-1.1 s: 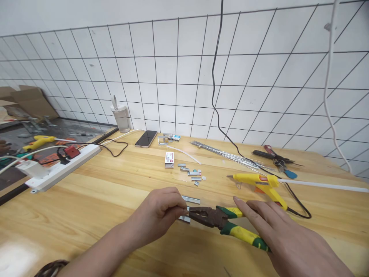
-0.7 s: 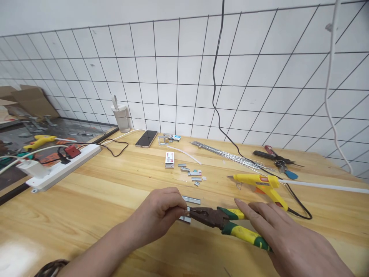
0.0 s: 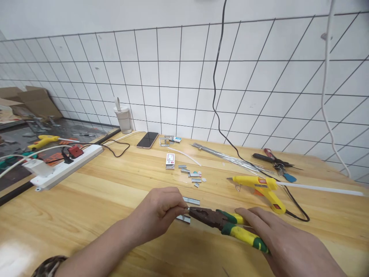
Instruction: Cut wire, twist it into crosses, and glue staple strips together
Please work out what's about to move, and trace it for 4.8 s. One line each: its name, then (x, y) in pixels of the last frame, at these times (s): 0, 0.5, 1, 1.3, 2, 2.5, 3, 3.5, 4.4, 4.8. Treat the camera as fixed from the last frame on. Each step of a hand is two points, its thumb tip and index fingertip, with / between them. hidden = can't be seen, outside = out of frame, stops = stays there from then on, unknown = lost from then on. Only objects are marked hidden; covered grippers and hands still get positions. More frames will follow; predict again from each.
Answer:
pliers with yellow-green handles: (232, 223) (236, 216) (240, 208) (234, 213) (232, 218) (231, 217) (231, 219) (230, 232) (231, 220) (236, 208)
short thin wire piece: (188, 210) (189, 204) (190, 198) (189, 203) (191, 208) (190, 209) (190, 209) (189, 208) (190, 202) (182, 196)
left hand: (182, 206)/(184, 218) (185, 204)/(188, 224) (191, 196)/(185, 204) (192, 204)/(185, 211) (194, 208)/(187, 214) (195, 208)/(188, 215) (193, 208)/(185, 214) (180, 207)/(186, 216) (192, 204)/(185, 213) (189, 200)/(180, 209)

